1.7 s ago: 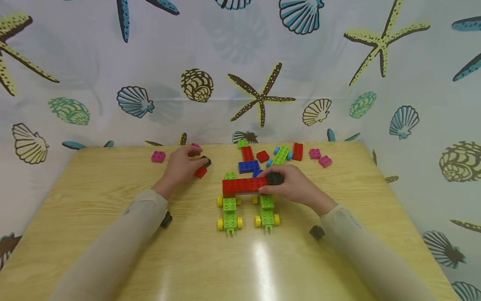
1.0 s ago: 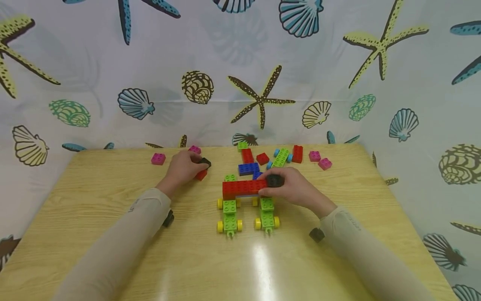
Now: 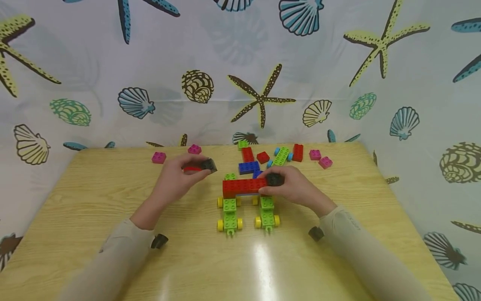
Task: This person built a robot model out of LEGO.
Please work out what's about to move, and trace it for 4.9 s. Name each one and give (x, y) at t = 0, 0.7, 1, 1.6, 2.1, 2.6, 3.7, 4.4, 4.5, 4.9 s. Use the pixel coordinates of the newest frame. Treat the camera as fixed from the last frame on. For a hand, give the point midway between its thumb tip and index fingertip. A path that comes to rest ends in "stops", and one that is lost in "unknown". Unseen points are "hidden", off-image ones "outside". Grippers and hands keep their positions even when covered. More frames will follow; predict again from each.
small black square brick: (210, 166) (221, 183) stops
left hand: (200, 164) (210, 178) (211, 178) (212, 180) (213, 179) (214, 182) (214, 183) (213, 183) (213, 182) (203, 165)

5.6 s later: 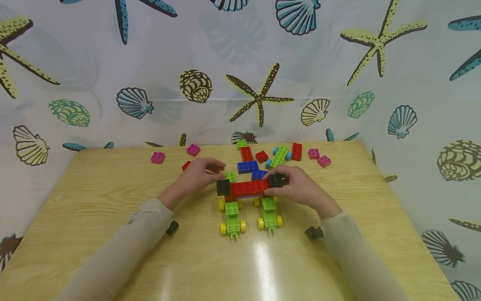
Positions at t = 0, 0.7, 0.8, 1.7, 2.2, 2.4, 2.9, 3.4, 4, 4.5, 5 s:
small lime green square brick: (230, 176) (229, 176) (229, 177) (221, 160) (237, 179) (242, 184) (243, 187) (243, 188) (243, 188) stops
left hand: (215, 170) (216, 174) (216, 175) (211, 160) (224, 177) (228, 182) stops

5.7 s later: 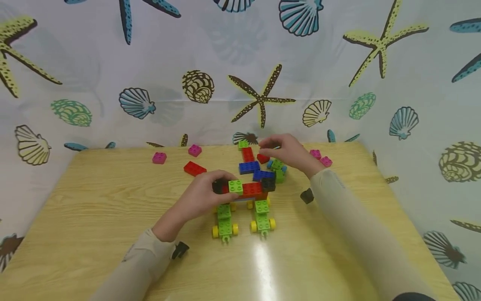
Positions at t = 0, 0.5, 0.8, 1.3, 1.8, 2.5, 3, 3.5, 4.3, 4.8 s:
small lime green square brick: (243, 144) (243, 144) (243, 144) (242, 146) (241, 147) (244, 143) (248, 142) (250, 148) (244, 185) (244, 186)
right hand: (245, 150) (234, 141) (230, 141) (226, 148) (227, 148) (229, 146) (231, 144) (233, 150) (228, 183) (228, 185)

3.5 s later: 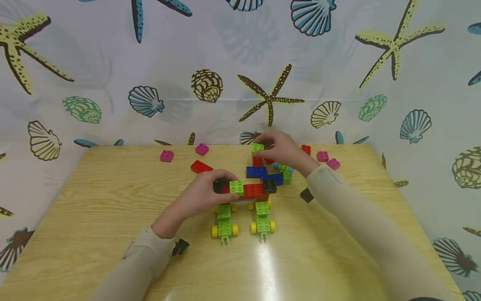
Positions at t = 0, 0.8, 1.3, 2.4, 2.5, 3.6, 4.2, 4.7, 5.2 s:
small lime green square brick: (258, 147) (252, 184) (252, 185) (252, 186) (252, 186) (252, 187) stops
left hand: (227, 185) (229, 186) (229, 186) (229, 186) (230, 185) (229, 187) (214, 188) stops
right hand: (240, 149) (235, 182) (234, 184) (235, 186) (236, 186) (239, 185) (251, 184) (256, 185) (257, 185)

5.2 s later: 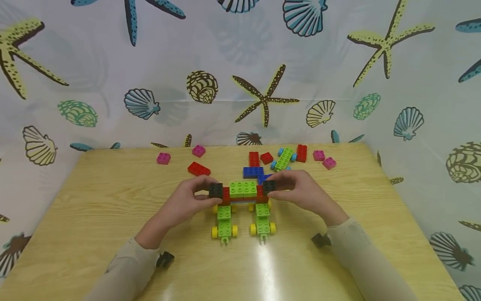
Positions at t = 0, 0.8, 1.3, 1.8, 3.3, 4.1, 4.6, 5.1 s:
LEGO robot body with red beam and green wheeled bases: (243, 203) (242, 203) (241, 203) (224, 195) (210, 188) stops
small black square brick: (216, 191) (215, 191) (213, 191) (195, 184) (180, 177) stops
small lime green square brick: (237, 189) (236, 189) (234, 189) (215, 181) (201, 175) stops
small lime green square brick: (250, 189) (249, 189) (248, 189) (228, 179) (213, 173) stops
blue rectangular brick: (253, 172) (253, 172) (253, 172) (253, 172) (255, 174) (255, 170) (256, 164) (246, 152)
blue rectangular brick: (265, 179) (265, 179) (265, 179) (267, 181) (272, 187) stops
left hand: (210, 189) (209, 189) (208, 189) (192, 183) (179, 177) stops
right hand: (253, 184) (253, 182) (262, 170) (252, 169) (246, 174) (247, 169) (249, 163) (242, 154)

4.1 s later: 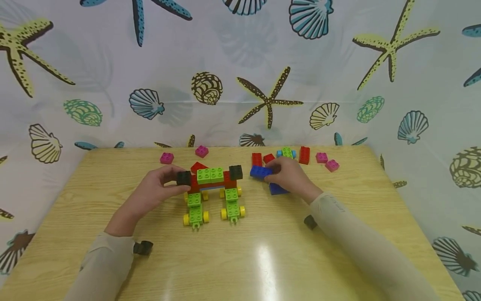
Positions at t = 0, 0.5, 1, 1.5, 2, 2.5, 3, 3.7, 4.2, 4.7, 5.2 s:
blue rectangular brick: (262, 172) (264, 166) (256, 154) (235, 155) (218, 163) (211, 167) (209, 170) stops
right hand: (250, 171) (252, 164) (245, 155) (227, 155) (212, 161) (206, 164) (205, 168) (201, 168) (202, 170) stops

